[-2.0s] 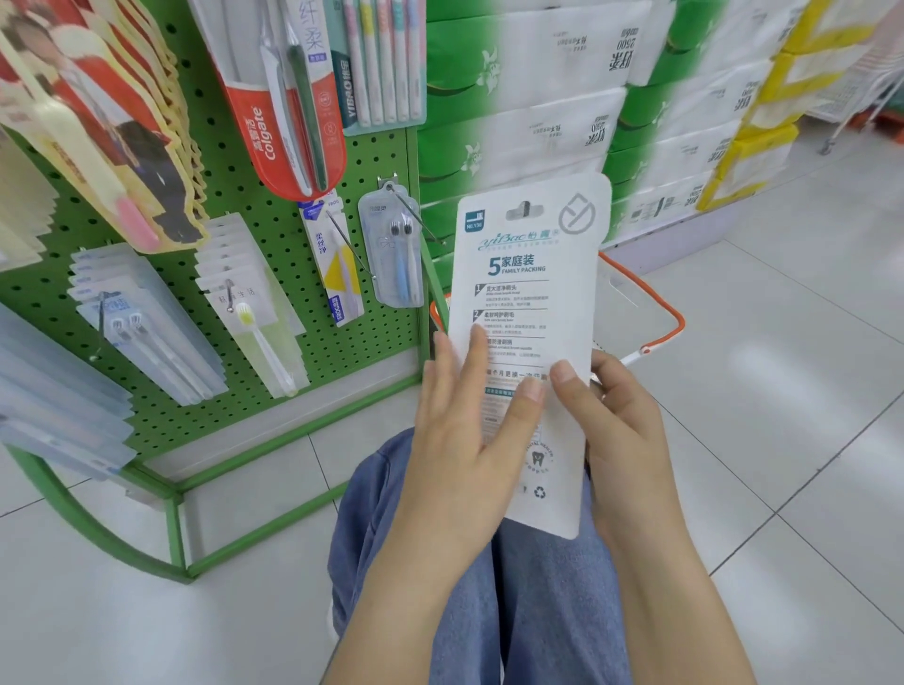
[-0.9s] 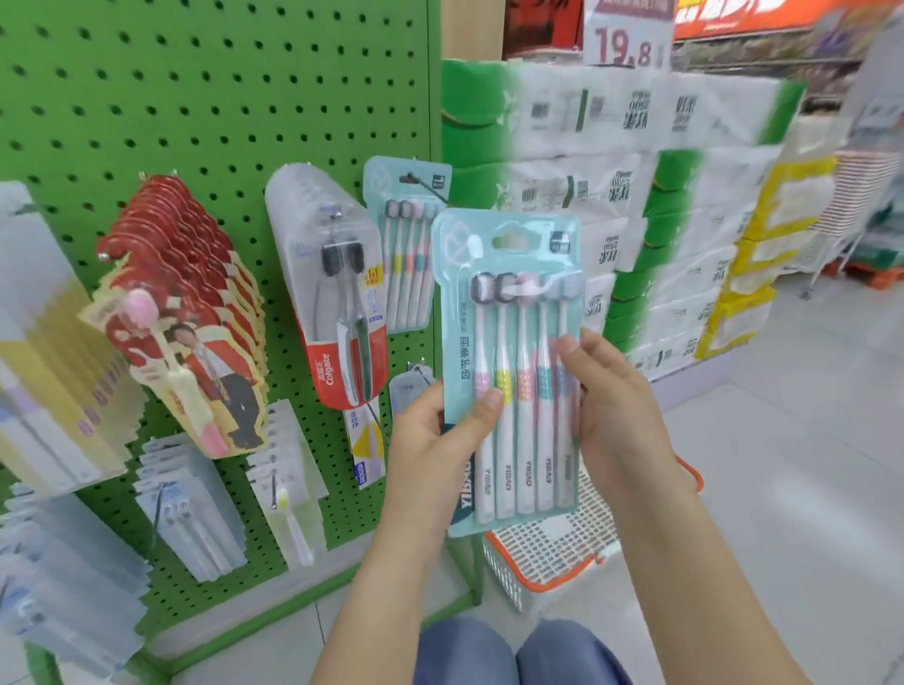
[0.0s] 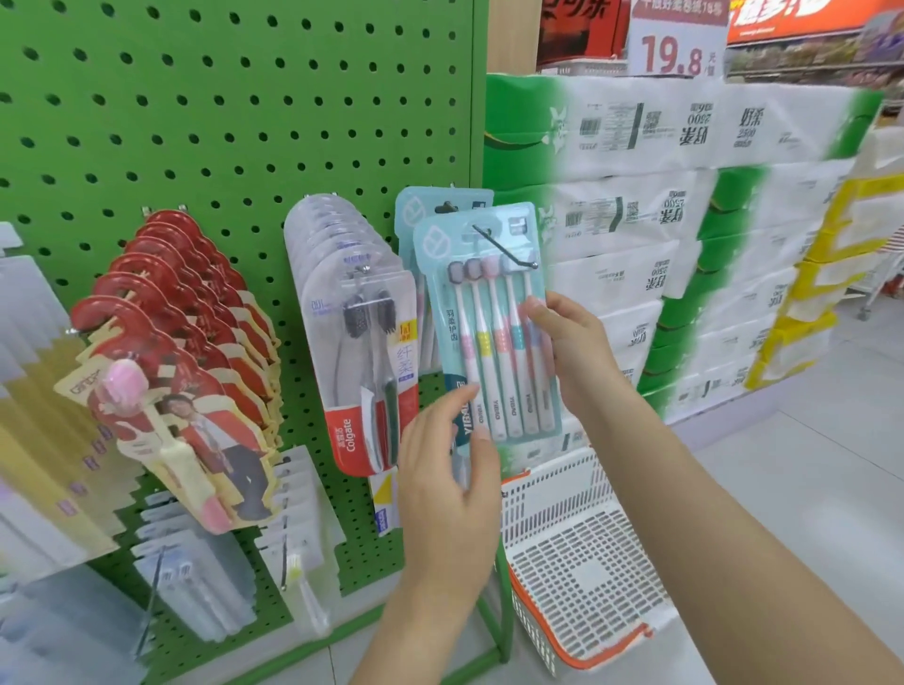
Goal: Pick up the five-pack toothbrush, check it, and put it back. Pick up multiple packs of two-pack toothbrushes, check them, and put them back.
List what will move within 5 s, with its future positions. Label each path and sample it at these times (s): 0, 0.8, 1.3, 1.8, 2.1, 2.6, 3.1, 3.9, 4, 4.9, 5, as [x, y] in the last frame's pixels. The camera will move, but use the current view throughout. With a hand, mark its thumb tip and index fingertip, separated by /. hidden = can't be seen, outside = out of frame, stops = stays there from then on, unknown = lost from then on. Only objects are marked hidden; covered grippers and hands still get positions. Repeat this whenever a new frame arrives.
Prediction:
teal five-pack of toothbrushes: [490, 325] [459, 285] [446, 321] stops
Colgate two-pack, green and white brushes: [367, 364] [367, 364] [367, 364] [387, 384] [422, 405] [586, 641] outside outside outside outside outside
left hand: [485, 418]/[483, 373] [325, 433]/[357, 417] [312, 397]/[304, 355] [317, 348]/[324, 337] [336, 372]/[347, 366] [548, 638]/[562, 629] outside outside outside outside outside
right hand: [524, 302]/[520, 309] [480, 274]/[488, 276] [531, 270]/[533, 260] [413, 324]/[411, 320] [462, 343]/[464, 340] [615, 544]/[599, 547] outside outside outside outside outside

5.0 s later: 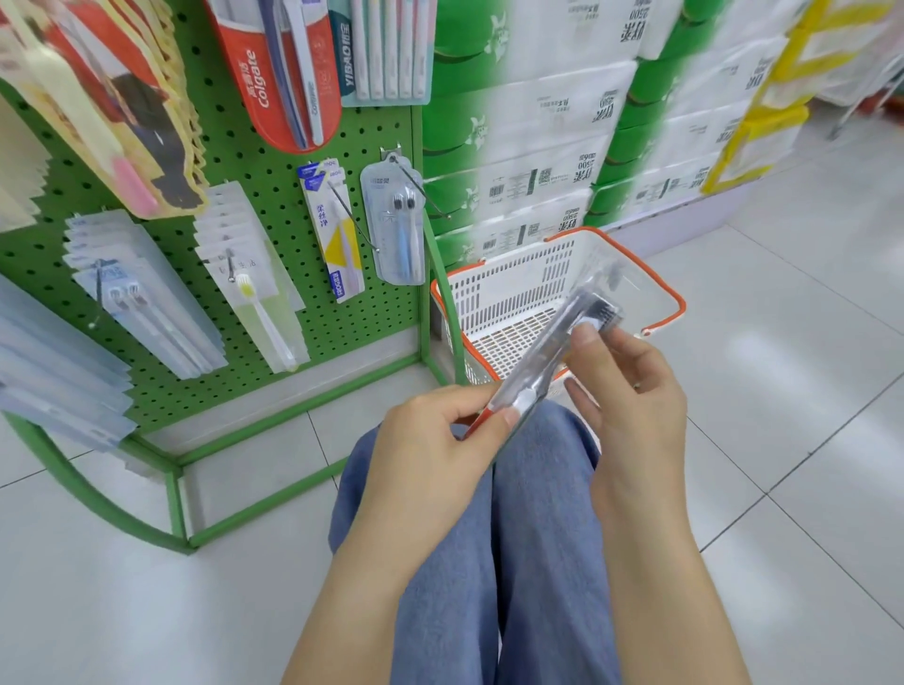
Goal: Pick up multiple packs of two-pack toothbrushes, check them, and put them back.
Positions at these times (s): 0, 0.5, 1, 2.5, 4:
Colgate two-pack, green and white brushes: [544, 360] [548, 336] [554, 334] [496, 319] [514, 394]
left hand: [521, 402]/[532, 391] [517, 398]/[520, 392] [519, 400]/[513, 379] [508, 402]/[504, 375] [504, 440]/[495, 405]
right hand: [575, 321]/[589, 320] [555, 350]/[593, 319] [556, 363]/[558, 331] [522, 391]/[515, 367] [546, 316]/[538, 314]

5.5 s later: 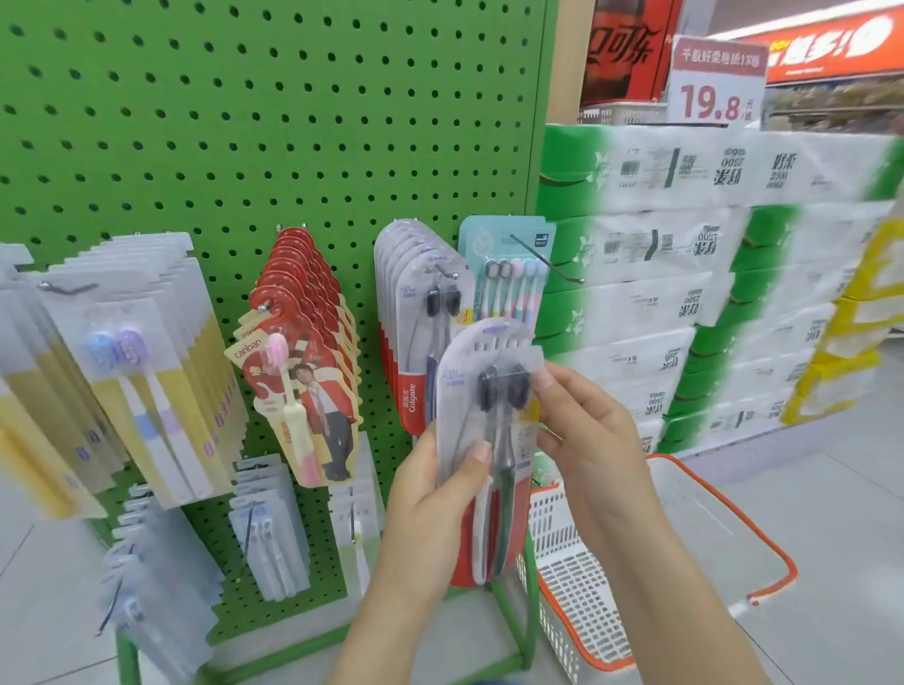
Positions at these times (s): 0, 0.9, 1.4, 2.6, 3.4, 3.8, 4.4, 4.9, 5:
Colgate two-pack, green and white brushes: [486, 452] [467, 380] [463, 387] [429, 328] stops
Colgate two-pack, navy and white brushes: [431, 322] [421, 379] [415, 389] [444, 467] [591, 679] [578, 669] [586, 613] [591, 574] [589, 576]
left hand: [487, 442]/[496, 402] [408, 272]/[419, 268] [396, 262]/[410, 259] [394, 356]/[410, 357] [598, 622]/[578, 624] [594, 634]/[572, 607] [602, 684]/[613, 678] outside outside
right hand: [536, 380]/[514, 366] [482, 286]/[466, 282] [475, 296]/[461, 299] [524, 405]/[485, 404] outside outside/[587, 640] [647, 638]/[630, 611] [635, 605]/[646, 589] [636, 604]/[646, 595]

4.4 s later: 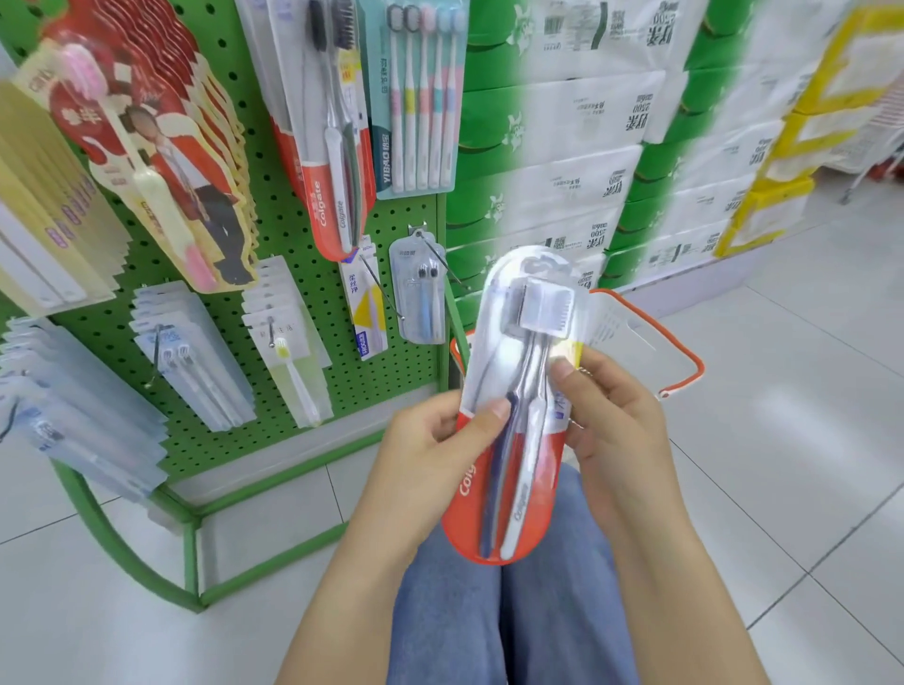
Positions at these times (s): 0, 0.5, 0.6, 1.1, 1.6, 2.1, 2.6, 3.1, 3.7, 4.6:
Colgate two-pack, navy and white brushes: [517, 404] [521, 371] [520, 374] [514, 370] [521, 365] [518, 373] [530, 381] [531, 371] [528, 341] [506, 386]
left hand: [505, 404]/[517, 403] [511, 414]/[488, 448] [507, 416]/[481, 452] [500, 445]/[504, 415] [478, 407]/[461, 386] [498, 418]/[486, 386] [462, 413]/[464, 392] [451, 423]/[450, 402] [479, 441]/[492, 373] [521, 459]/[513, 425]
right hand: [550, 367]/[536, 349] [534, 325]/[554, 332] [536, 326]/[554, 338] [567, 298]/[576, 302] [527, 379]/[508, 372] [522, 374]/[503, 382] [544, 366]/[525, 367] [549, 388]/[528, 380] [529, 386]/[532, 361] [542, 400]/[523, 384]

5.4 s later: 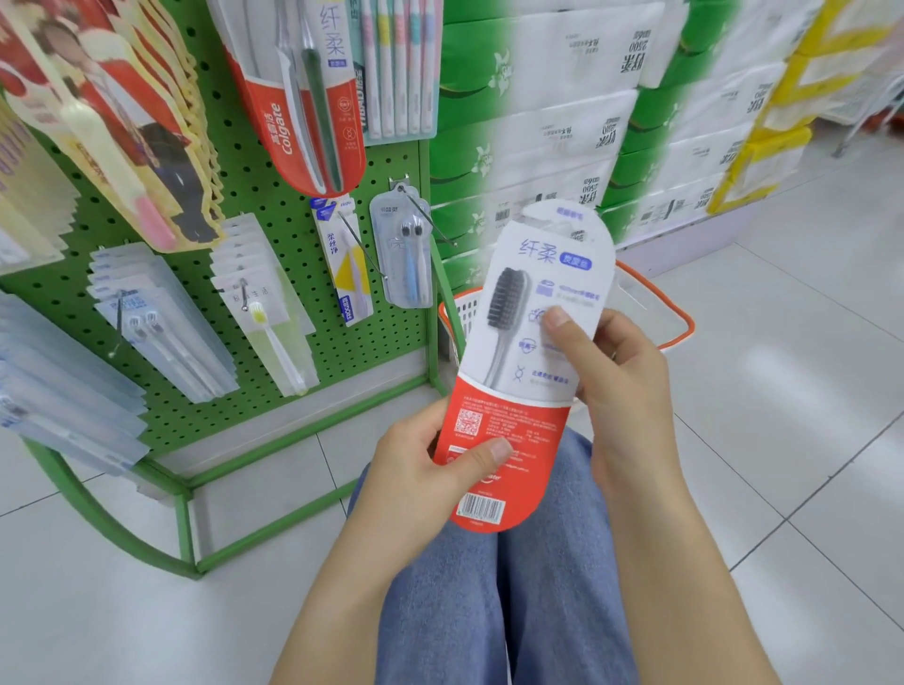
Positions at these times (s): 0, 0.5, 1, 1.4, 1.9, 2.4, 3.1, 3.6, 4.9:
Colgate two-pack, green and white brushes: [297, 71] [297, 71] [297, 71] [297, 71] [297, 71] [297, 71] [330, 84] [327, 81] [292, 34]
Colgate two-pack, navy and white brushes: [525, 364] [517, 368] [481, 332] [444, 335] [339, 178] outside outside outside hidden
left hand: [518, 451]/[507, 424] [509, 445]/[483, 400] [452, 394]/[452, 290] [448, 355]/[457, 317] outside outside outside outside outside
right hand: [550, 312]/[547, 307] [559, 277]/[551, 262] [515, 275]/[512, 260] [498, 254]/[488, 232] [375, 98]/[354, 43] outside outside outside outside

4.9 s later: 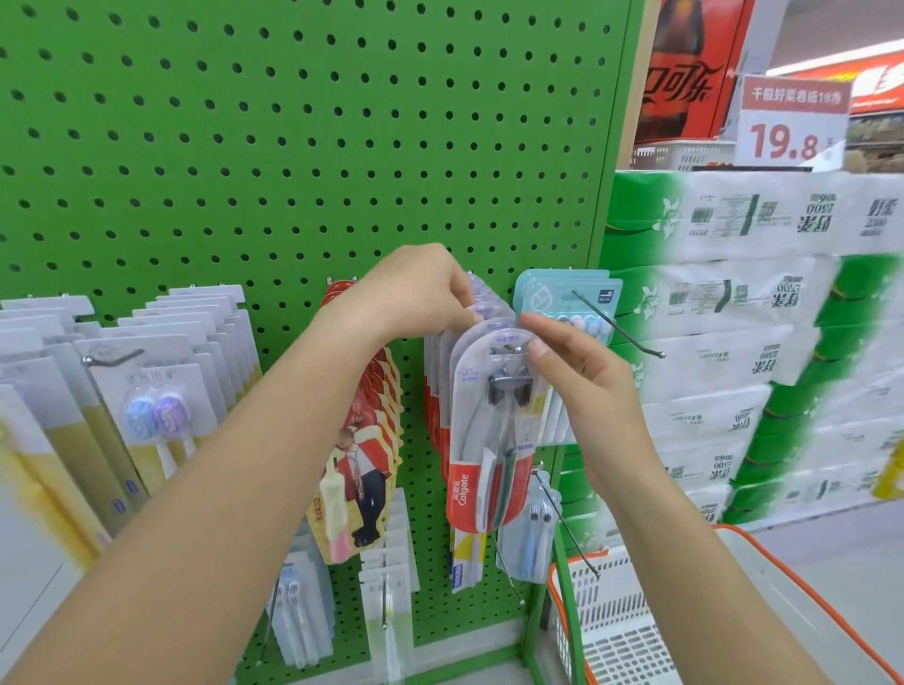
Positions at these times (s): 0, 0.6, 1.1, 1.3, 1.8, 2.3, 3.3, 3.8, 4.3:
Colgate two-pack, green and white brushes: [494, 427] outside stops
Colgate two-pack, blue and pink brushes: [438, 388] [411, 438] [508, 616] outside outside outside outside outside outside
left hand: [482, 314]/[473, 322] [414, 327]/[393, 345] [542, 402]/[516, 443] [607, 563]/[606, 598] outside outside outside outside outside
right hand: [530, 343]/[524, 317] [562, 349]/[551, 322] [635, 541]/[607, 495] outside outside outside outside outside outside

